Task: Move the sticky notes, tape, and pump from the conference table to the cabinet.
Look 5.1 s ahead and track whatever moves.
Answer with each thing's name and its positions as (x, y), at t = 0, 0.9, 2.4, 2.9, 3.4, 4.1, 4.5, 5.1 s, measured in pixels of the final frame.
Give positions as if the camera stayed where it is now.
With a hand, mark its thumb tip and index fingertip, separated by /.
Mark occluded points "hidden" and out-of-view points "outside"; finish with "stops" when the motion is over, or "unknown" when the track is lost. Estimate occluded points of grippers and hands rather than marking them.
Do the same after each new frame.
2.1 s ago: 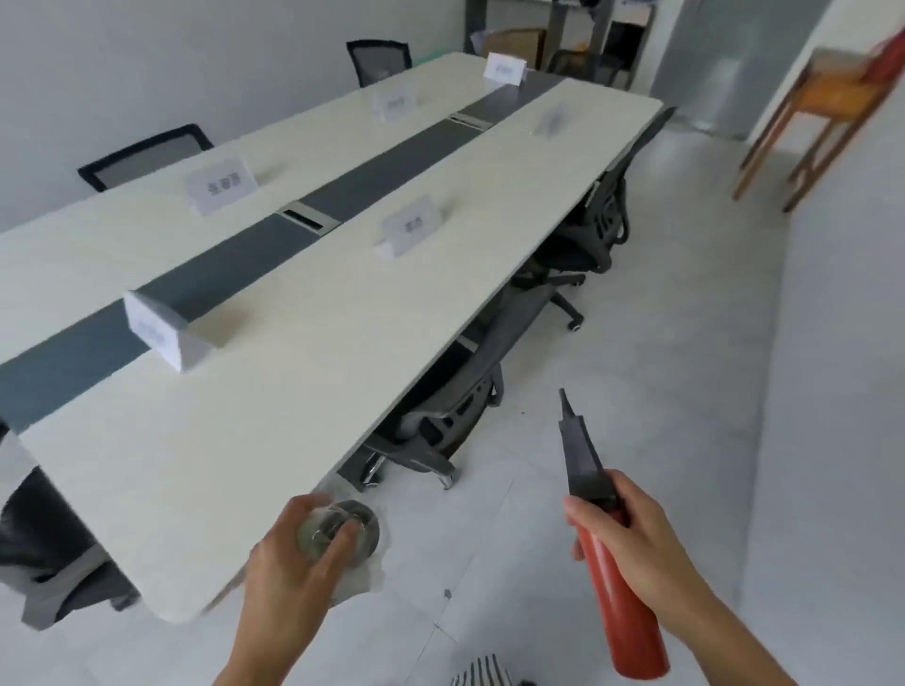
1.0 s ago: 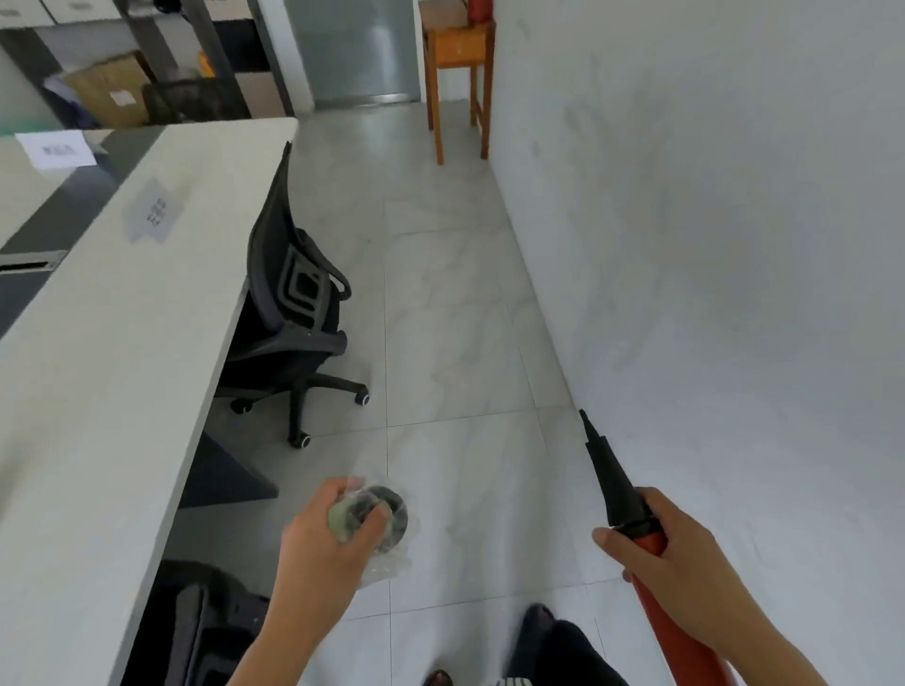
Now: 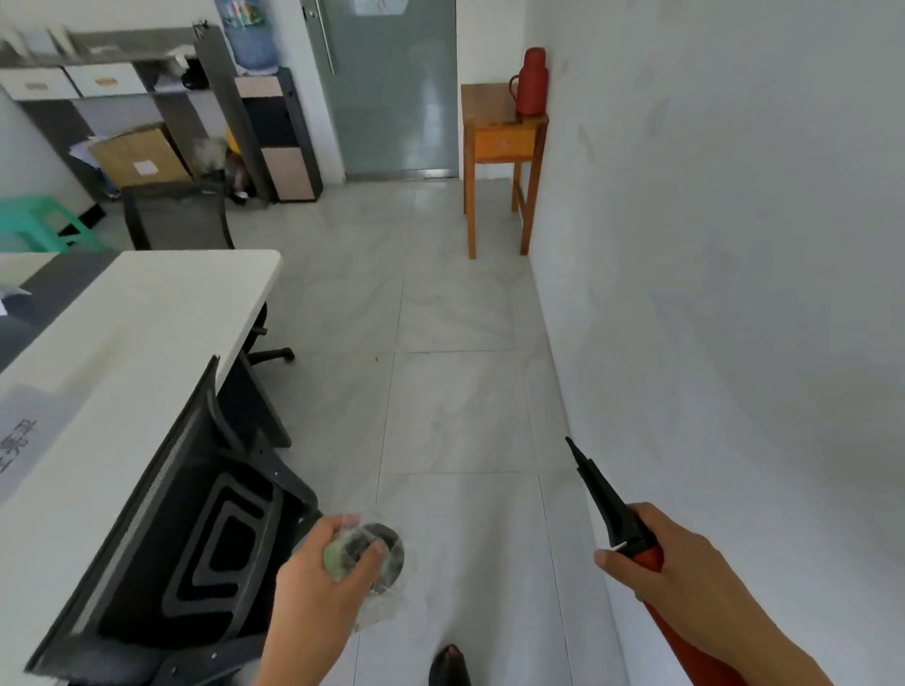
red and black hand pump: (651, 566) (526, 196) (318, 96) (258, 84) (177, 66) (132, 61) (110, 45) (105, 26)
black tape roll in clear plastic bag: (372, 557) (409, 225) (251, 110) (186, 93) (124, 82) (65, 71) (53, 56) (55, 44)
green sticky note pad: (338, 560) (396, 215) (241, 101) (176, 84) (114, 73) (54, 63) (42, 48) (44, 38)
left hand: (380, 547)/(368, 531) (413, 221)/(407, 213) (252, 107)/(247, 103) (188, 91)/(182, 87) (128, 78)/(121, 79) (68, 70)/(62, 65) (55, 55)/(50, 50) (55, 42)/(51, 38)
right hand: (594, 554)/(607, 530) (500, 186)/(507, 185) (301, 92)/(305, 94) (242, 81)/(246, 81) (160, 63)/(164, 64) (114, 57)/(122, 62) (95, 42)/(99, 42) (93, 20)/(98, 19)

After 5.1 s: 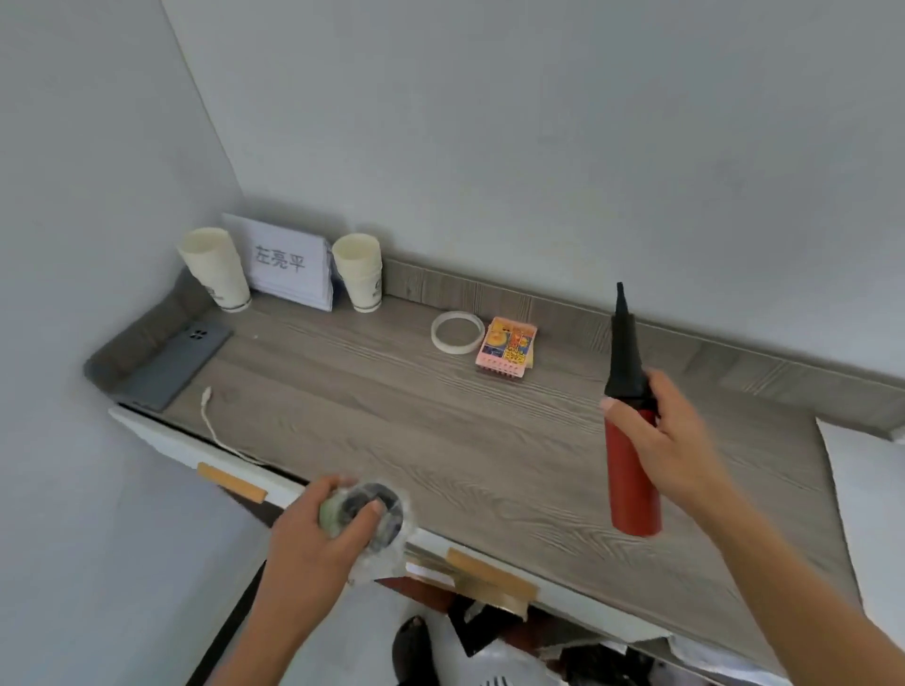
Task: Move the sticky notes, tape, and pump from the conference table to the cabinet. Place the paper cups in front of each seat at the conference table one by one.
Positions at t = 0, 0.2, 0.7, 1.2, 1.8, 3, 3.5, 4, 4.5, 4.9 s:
red and black hand pump: (629, 421) (594, 321) (572, 298) stops
black tape roll in clear plastic bag: (373, 516) (385, 448) (416, 425) (566, 428) (624, 392) (597, 362) stops
green sticky note pad: (337, 516) (356, 451) (388, 448) (530, 449) (507, 353) (511, 327) stops
stack of white paper cups: (361, 272) (361, 272) (361, 272) (361, 272) (361, 272) (361, 272) (360, 267) (360, 322) (406, 554) outside
left hand: (377, 510)/(368, 501) (389, 438)/(382, 431) (420, 407)/(419, 402) (550, 369)/(562, 400) (511, 326)/(499, 305) (365, 364)/(367, 351) (314, 389)/(313, 365) (323, 395)/(321, 350) (376, 603)/(429, 497) outside
right hand: (600, 402)/(609, 381) (566, 313)/(597, 295) (546, 303)/(590, 276) (573, 426)/(582, 424) (636, 389)/(644, 389) (477, 341)/(479, 321) (338, 276)/(361, 248) (339, 318)/(372, 286) (431, 538)/(446, 522) outside

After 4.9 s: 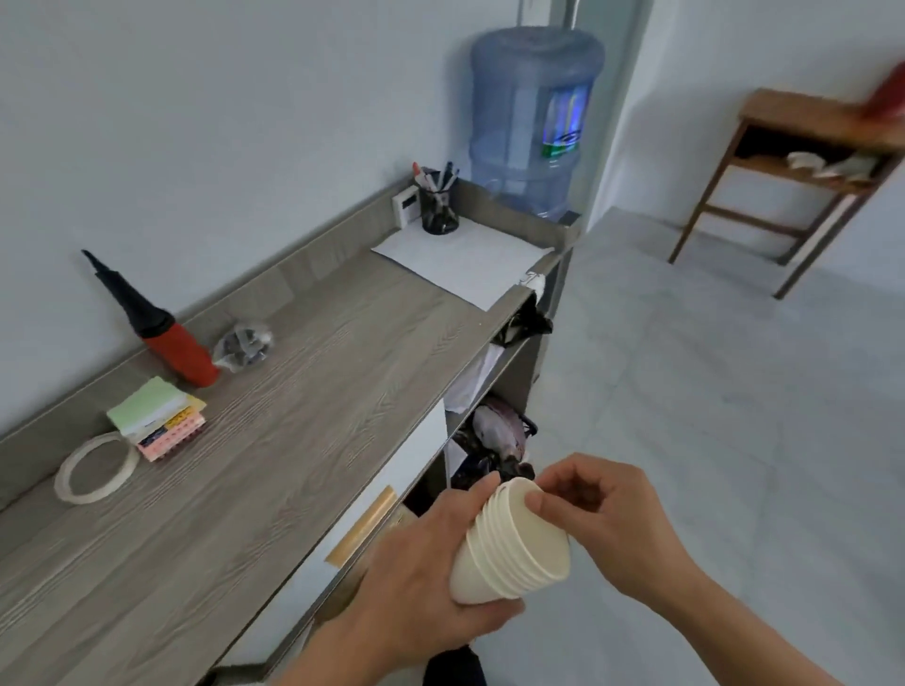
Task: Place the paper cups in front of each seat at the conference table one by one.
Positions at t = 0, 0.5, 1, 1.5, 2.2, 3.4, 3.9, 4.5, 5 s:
stack of white paper cups: (506, 545) (657, 439) outside outside outside outside outside hidden hidden
white paper cup with green logo: hidden (731, 435) outside outside outside hidden outside outside outside
left hand: (530, 611)/(502, 471) (668, 475)/(696, 390) outside outside outside outside outside unknown
right hand: (526, 500)/(533, 503) (767, 411)/(741, 421) outside outside outside unknown

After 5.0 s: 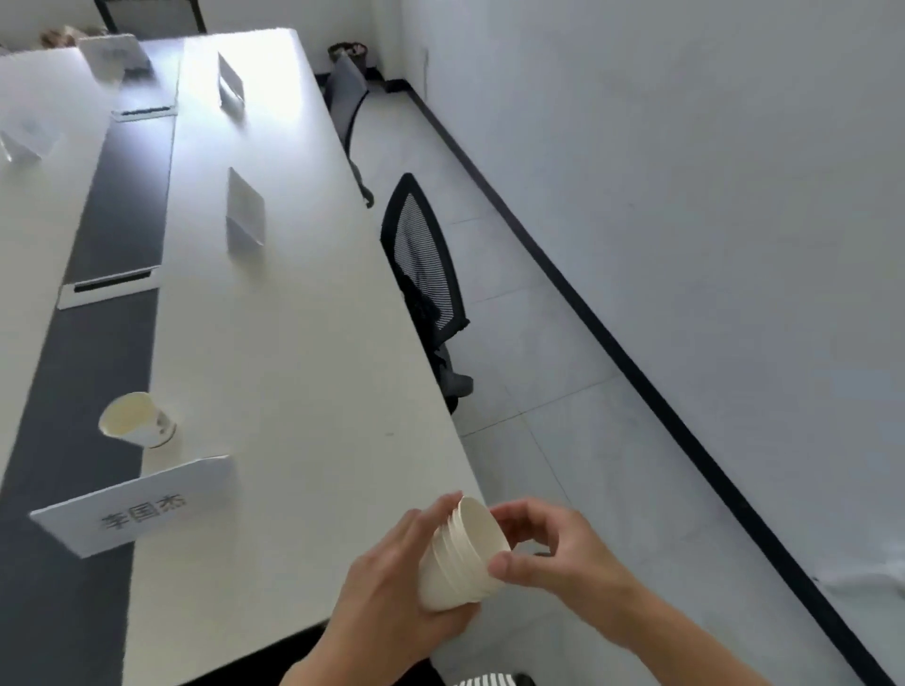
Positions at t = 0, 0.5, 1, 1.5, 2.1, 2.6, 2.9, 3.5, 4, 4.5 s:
stack of white paper cups: (460, 554) (630, 465) (640, 301) (621, 174) (511, 108) (426, 56) (394, 52) (327, 79) (289, 104) (293, 119)
white paper cup with green logo: hidden (749, 418) (733, 172) (723, 103) (585, 38) outside outside (300, 1) (187, 93) (171, 151)
left hand: (480, 609)/(468, 491) (647, 510)/(657, 412) (659, 324)/(643, 267) (644, 189)/(609, 153) (529, 110)/(493, 98) (440, 57)/(408, 47) (408, 49)/(372, 52) (333, 71)/(304, 84) (290, 95)/(270, 117) (294, 108)/(282, 136)
right hand: (490, 570)/(480, 528) (701, 440)/(705, 447) (684, 268)/(678, 253) (699, 157)/(679, 164) (576, 91)/(568, 99) (476, 41)/(470, 51) (414, 22)/(406, 33) (297, 40)/(290, 57) (197, 141)/(179, 144) (197, 197)/(172, 197)

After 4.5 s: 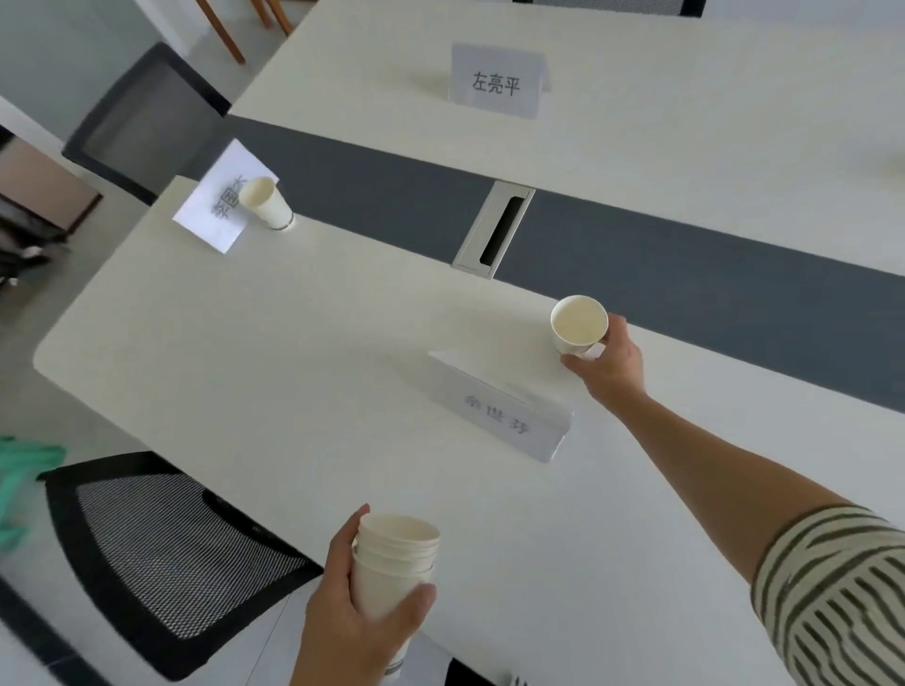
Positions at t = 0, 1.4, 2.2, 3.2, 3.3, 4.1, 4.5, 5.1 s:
stack of white paper cups: (393, 573) outside hidden hidden hidden hidden hidden outside
left hand: (429, 614)/(379, 508) outside unknown
right hand: (566, 358)/(593, 326) outside unknown

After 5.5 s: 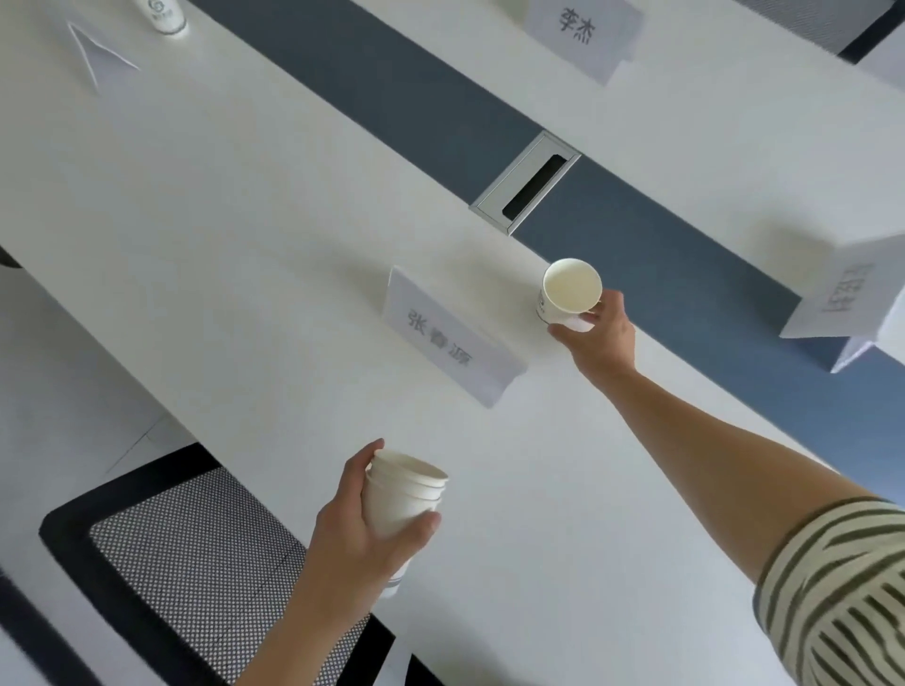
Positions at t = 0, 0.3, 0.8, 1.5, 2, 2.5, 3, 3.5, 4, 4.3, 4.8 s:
stack of white paper cups: (402, 502) (493, 516) outside outside outside outside outside outside outside outside outside
left hand: (437, 525)/(393, 441) (536, 556)/(492, 447) outside outside outside outside outside outside outside outside outside
right hand: (550, 326)/(588, 301) (616, 403)/(621, 392) outside outside unknown

